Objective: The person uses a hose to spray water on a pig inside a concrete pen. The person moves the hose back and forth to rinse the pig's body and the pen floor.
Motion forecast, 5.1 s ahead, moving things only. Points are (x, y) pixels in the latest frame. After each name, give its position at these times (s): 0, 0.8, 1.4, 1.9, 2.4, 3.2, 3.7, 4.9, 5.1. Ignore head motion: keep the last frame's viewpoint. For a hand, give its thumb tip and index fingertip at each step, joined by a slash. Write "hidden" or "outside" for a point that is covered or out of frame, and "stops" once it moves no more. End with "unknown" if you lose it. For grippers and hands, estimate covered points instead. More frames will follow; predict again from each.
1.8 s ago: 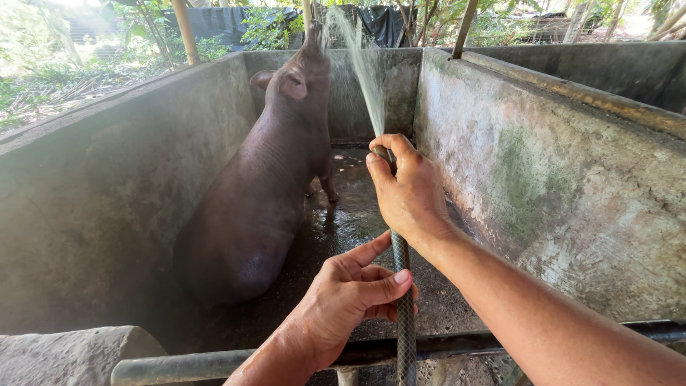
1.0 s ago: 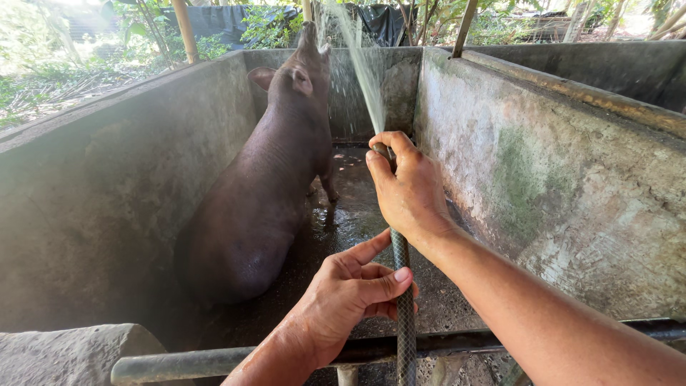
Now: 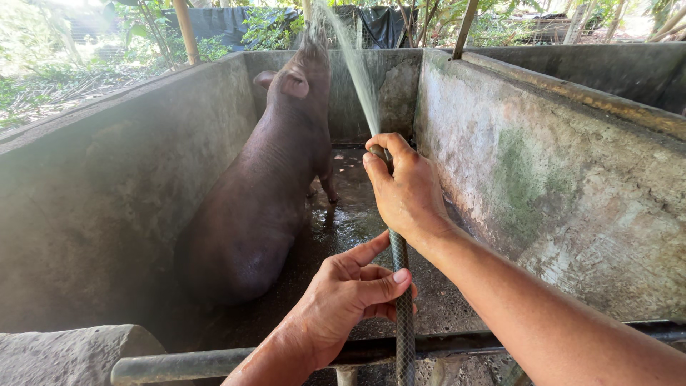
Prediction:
right hand: (367, 157)/(371, 147) (369, 158)/(373, 149) (366, 157)/(370, 147) (363, 159)/(367, 149) (360, 163)/(364, 155) (358, 166)/(362, 162) (357, 169)/(361, 167) (350, 182)/(354, 178) (349, 185)/(353, 178)

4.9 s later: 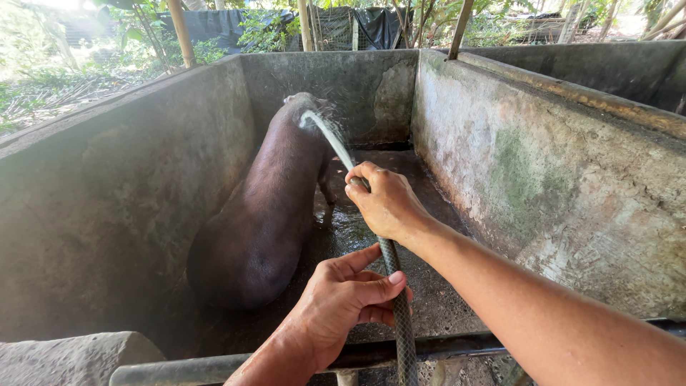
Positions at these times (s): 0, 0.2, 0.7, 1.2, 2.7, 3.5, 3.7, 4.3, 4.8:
green braided garden hose: (394, 268) (393, 269) (392, 269) (396, 293) (393, 271) (396, 267) (398, 267) (398, 265) (397, 289)
left hand: (401, 277)/(391, 253) (400, 276)/(390, 252) (400, 275)/(393, 253) (399, 273)/(402, 271) (403, 275)/(404, 261) (403, 278)/(394, 251) (405, 277)/(389, 252) (403, 275)/(400, 254) (400, 273)/(392, 248)
right hand: (347, 185)/(351, 181) (346, 188)/(351, 181) (345, 189)/(353, 181) (337, 203)/(342, 198) (347, 195)/(352, 191) (356, 179)/(362, 174) (362, 177)/(368, 172) (362, 173)/(368, 167) (350, 188)/(356, 182)

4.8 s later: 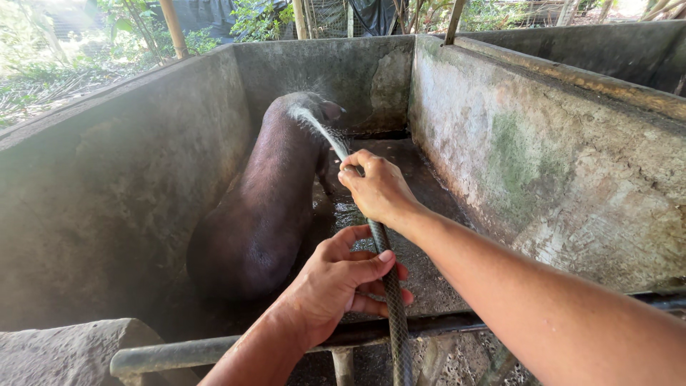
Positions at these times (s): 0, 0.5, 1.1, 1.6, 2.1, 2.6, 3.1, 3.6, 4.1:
green braided garden hose: (389, 270) (388, 284) (382, 283) (380, 288) (383, 293) (394, 297) (405, 276) (405, 258) (403, 253)
left hand: (390, 253)/(383, 230) (386, 253)/(387, 243) (379, 255)/(378, 247) (379, 261)/(374, 257) (375, 265)/(372, 266) (388, 267)/(386, 268) (404, 248)/(401, 246) (401, 219)/(396, 211) (403, 210)/(401, 205)
right hand: (342, 173)/(347, 168) (326, 182)/(331, 179) (318, 192)/(322, 190) (312, 208)/(312, 207) (305, 221)/(307, 221) (316, 227)/(316, 227) (338, 188)/(341, 185) (341, 149)/(345, 149) (343, 138)/(347, 137)

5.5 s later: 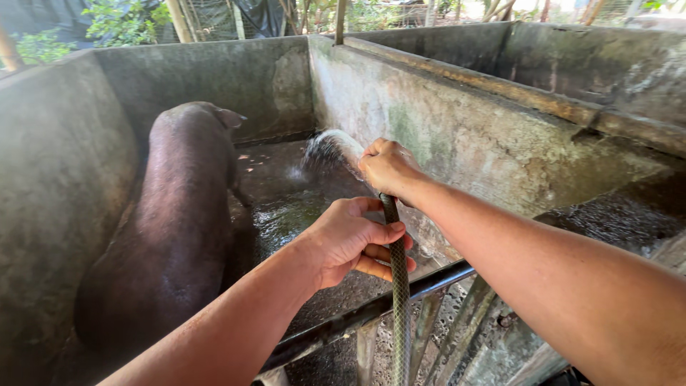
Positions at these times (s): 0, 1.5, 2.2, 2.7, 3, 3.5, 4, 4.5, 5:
green braided garden hose: (400, 268) (404, 267) (401, 247) (385, 243) (382, 243) (392, 249) (406, 269) (403, 281) (391, 278)
left hand: (404, 227)/(398, 217) (426, 233)/(432, 227) (413, 213)/(414, 196) (393, 212)/(395, 197) (392, 212)/(393, 199) (407, 215)/(407, 197) (430, 237)/(435, 228) (429, 254)/(444, 248) (416, 253)/(431, 246)
right hand: (363, 163)/(366, 163) (416, 169)/(422, 173) (395, 138)/(397, 140) (368, 136)/(371, 137) (366, 133)/(368, 134) (392, 136)/(396, 136) (425, 163)/(428, 165) (437, 188)/(440, 192) (429, 184)/(433, 189)

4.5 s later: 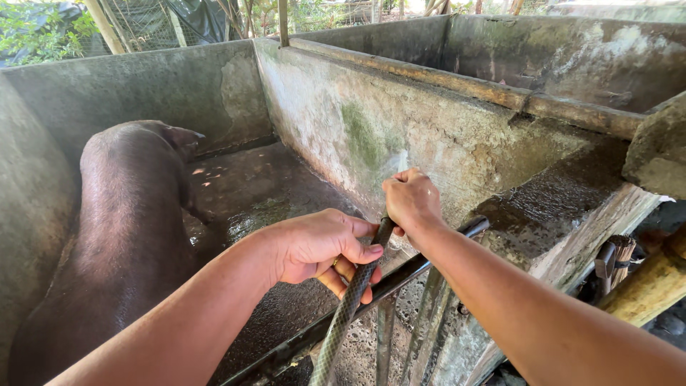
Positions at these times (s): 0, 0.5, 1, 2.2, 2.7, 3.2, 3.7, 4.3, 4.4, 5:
green braided garden hose: (361, 279) (348, 278) (339, 264) (307, 250) (301, 250) (299, 255) (313, 283) (349, 284) stops
left hand: (379, 250)/(396, 241) (367, 250)/(383, 240) (358, 223)/(370, 212) (317, 204)/(319, 193) (308, 206)/(311, 189) (308, 210)/(310, 195) (332, 249)/(348, 242) (375, 250)/(390, 250) (380, 250)/(395, 251) (375, 247)/(387, 250)
right hand: (386, 183)/(391, 186) (378, 180)/(383, 184) (355, 152)/(363, 154) (291, 131)/(298, 128) (281, 125)/(286, 123) (285, 127)/(291, 125) (336, 184)/(342, 187) (389, 184)/(396, 188) stops

